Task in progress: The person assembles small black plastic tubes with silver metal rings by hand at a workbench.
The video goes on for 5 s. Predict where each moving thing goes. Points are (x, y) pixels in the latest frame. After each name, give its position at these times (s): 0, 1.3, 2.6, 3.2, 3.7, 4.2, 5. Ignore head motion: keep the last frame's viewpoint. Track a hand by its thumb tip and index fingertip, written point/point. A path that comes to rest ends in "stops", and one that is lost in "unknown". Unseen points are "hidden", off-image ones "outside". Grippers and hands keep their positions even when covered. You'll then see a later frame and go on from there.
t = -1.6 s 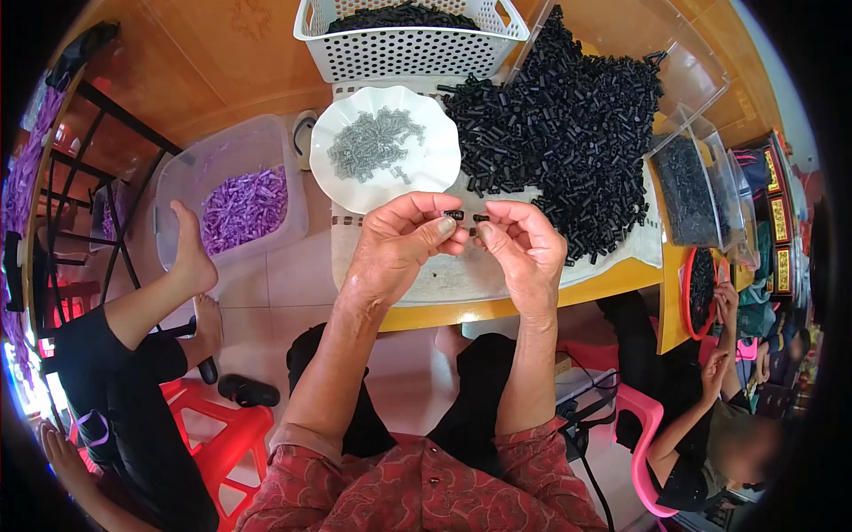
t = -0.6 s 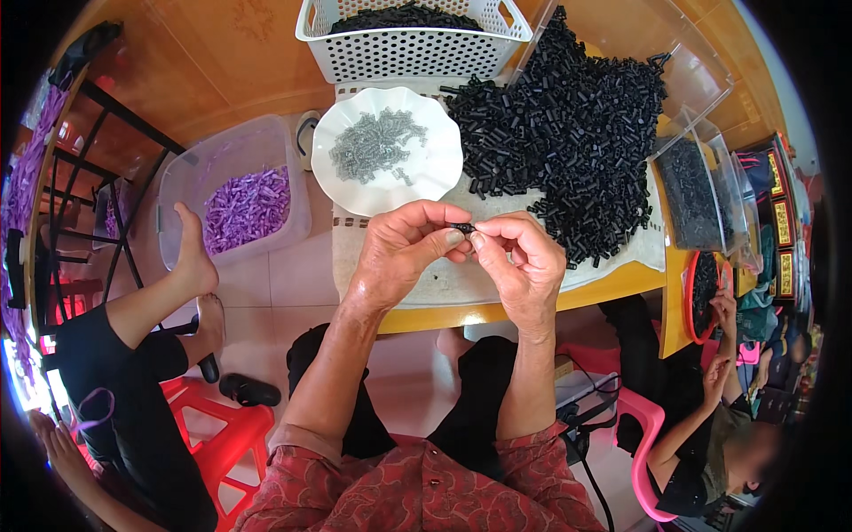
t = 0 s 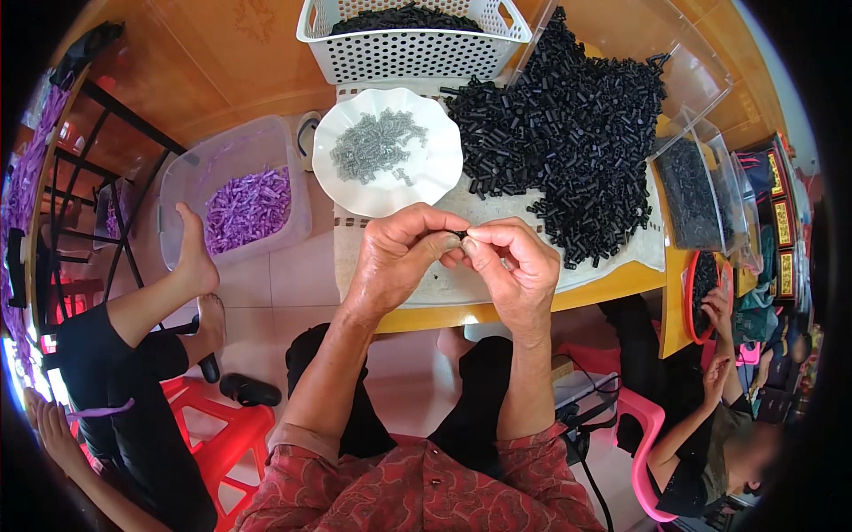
black plastic tube: hidden hidden hidden (551, 256) (547, 251) (537, 239) (489, 246)
left hand: (454, 239)/(465, 228) (460, 267)/(469, 212) (452, 211)/(455, 186) (442, 37)/(431, 35) (450, 224)/(448, 203) (476, 317)/(484, 304) (463, 260)/(471, 243)
right hand: (471, 244)/(475, 235) (460, 258)/(473, 225) (490, 239)/(500, 205) (600, 220)/(603, 210) (546, 258)/(558, 254) (535, 250)/(540, 242) (499, 246)/(494, 222)

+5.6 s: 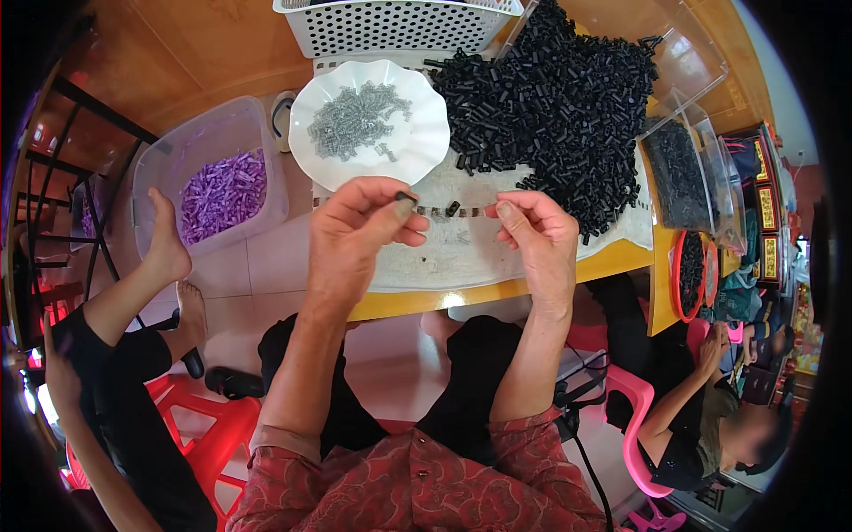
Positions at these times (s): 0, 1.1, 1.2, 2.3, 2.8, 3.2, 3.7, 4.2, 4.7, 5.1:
black plastic tube: (406, 198) (410, 195) (408, 194) (444, 216) (435, 209) (415, 191) (419, 200) (434, 209) stops
left hand: (408, 206)/(410, 192) (399, 201)/(410, 178) (398, 201)/(410, 178) (431, 219)/(445, 202) (419, 212)/(439, 197) (396, 193)/(416, 178) (404, 203)/(417, 186) (420, 212)/(434, 195) (428, 217)/(442, 198) (428, 215)/(442, 197)
right hand: (500, 209)/(498, 195) (479, 238)/(471, 224) (478, 239)/(469, 225) (466, 220)/(467, 220) (477, 213)/(482, 218) (488, 210)/(486, 199) (543, 199)/(545, 192) (529, 199)/(526, 185) (481, 207)/(475, 182) (479, 212)/(472, 196)

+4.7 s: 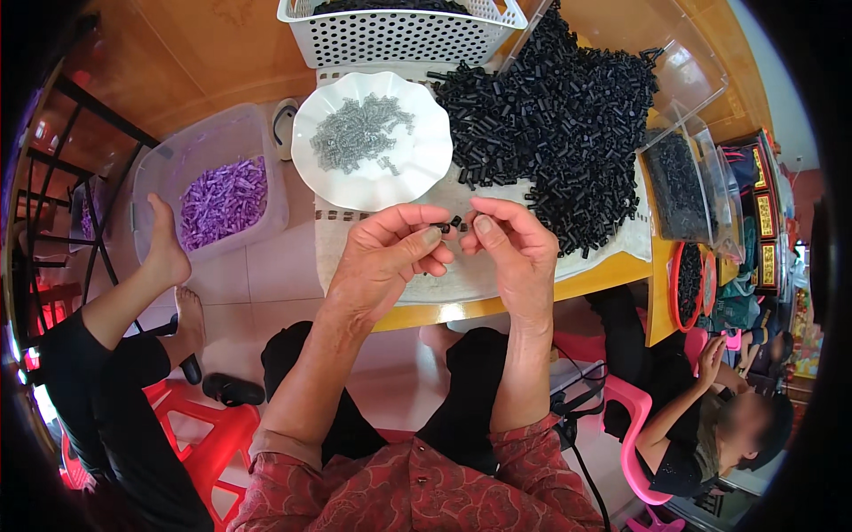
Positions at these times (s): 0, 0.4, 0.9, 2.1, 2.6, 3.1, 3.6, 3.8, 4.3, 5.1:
black plastic tube: (441, 227) (441, 227) (440, 227) (442, 231) (447, 238) (454, 248) stops
left hand: (429, 232)/(443, 213) (430, 230)/(443, 212) (429, 230)/(443, 210) (438, 240)/(447, 217) (438, 243)/(451, 231) (441, 249)/(456, 236) (440, 242)/(454, 218) (441, 244)/(455, 214) (452, 279)/(460, 218) (447, 280)/(455, 228)
right hand: (481, 222)/(476, 197) (480, 227)/(473, 212) (468, 237)/(469, 217) (461, 247)/(466, 233) (460, 250)/(465, 240) (460, 261)/(471, 242) (451, 269)/(461, 231) (446, 274)/(452, 225) (447, 268)/(458, 226) (442, 268)/(458, 234)

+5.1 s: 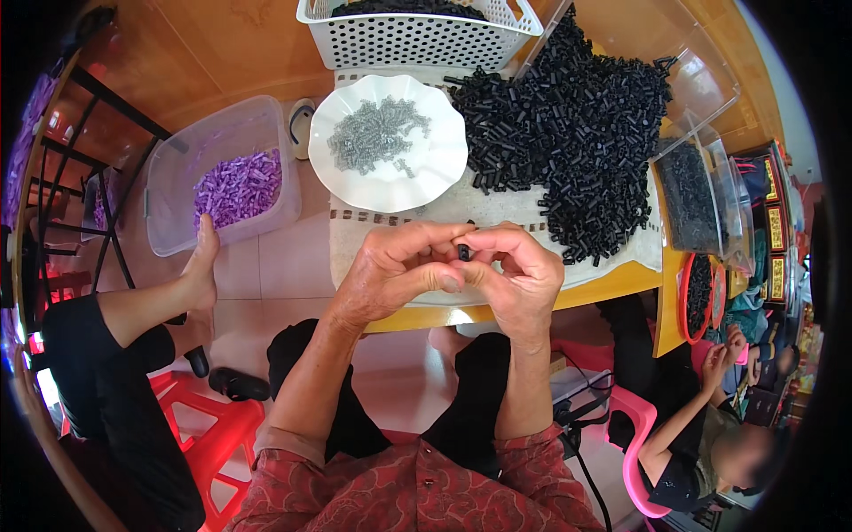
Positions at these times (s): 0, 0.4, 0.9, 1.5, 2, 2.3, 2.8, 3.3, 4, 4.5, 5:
black plastic tube: (463, 251) (459, 234) (431, 200) hidden hidden hidden hidden hidden hidden hidden hidden
black plastic tube: hidden hidden hidden hidden hidden hidden (497, 226) (497, 226) (500, 227) (475, 239) (417, 210)
left hand: (457, 282)/(468, 231) (450, 250)/(459, 210) (429, 206)/(437, 194) (424, 0)/(426, 9) (421, 197)/(425, 182) (416, 207)/(420, 192) (418, 212)/(422, 196) (417, 213)/(423, 197) (426, 221)/(431, 206) (455, 241)/(466, 224) (414, 218)/(420, 196)
right hand: (453, 270)/(470, 237) (452, 256)/(468, 220) (508, 216)/(508, 203) (577, 213)/(572, 204) (518, 210)/(512, 176) (512, 215)/(500, 183) (552, 227)/(547, 209) (536, 230)/(522, 208) (513, 242)/(514, 223) (476, 258)/(483, 232) (489, 236)/(492, 219)

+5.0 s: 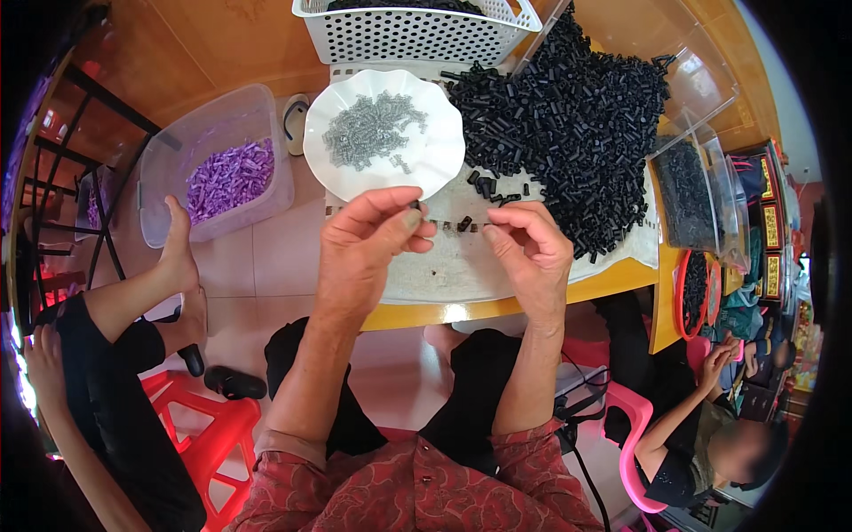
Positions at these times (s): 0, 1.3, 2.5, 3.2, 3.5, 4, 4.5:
black plastic tube: (414, 206) hidden (416, 203) (438, 220) (439, 220) (438, 219) (428, 214)
right hand: (487, 233)/(490, 216) (416, 216)/(432, 197) (445, 227)/(450, 215) (455, 223)/(455, 209) (453, 225)/(455, 211) (452, 226)/(451, 209) (523, 209)/(526, 194)

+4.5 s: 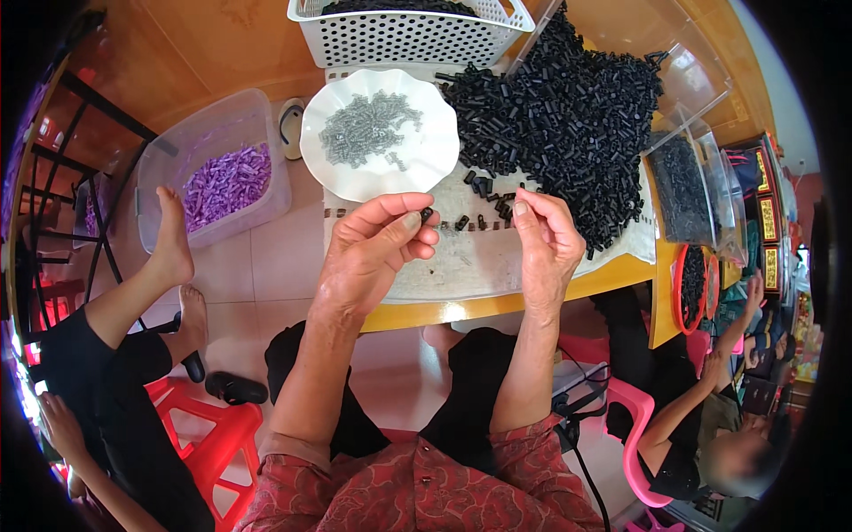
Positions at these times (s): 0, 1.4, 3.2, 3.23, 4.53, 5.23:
black plastic tube: (425, 214) (440, 222) (443, 239) (443, 239) (448, 254) (448, 239)
left hand: (413, 220)/(428, 198) (428, 225)/(440, 208) (436, 244)/(445, 228) (436, 244)/(445, 228) (446, 260)/(447, 204) (459, 273)/(452, 215)
right hand: (519, 207)/(522, 193) (468, 237)/(469, 219) (455, 246)/(461, 236) (455, 246)/(460, 235) (447, 278)/(443, 237) (448, 258)/(452, 222)

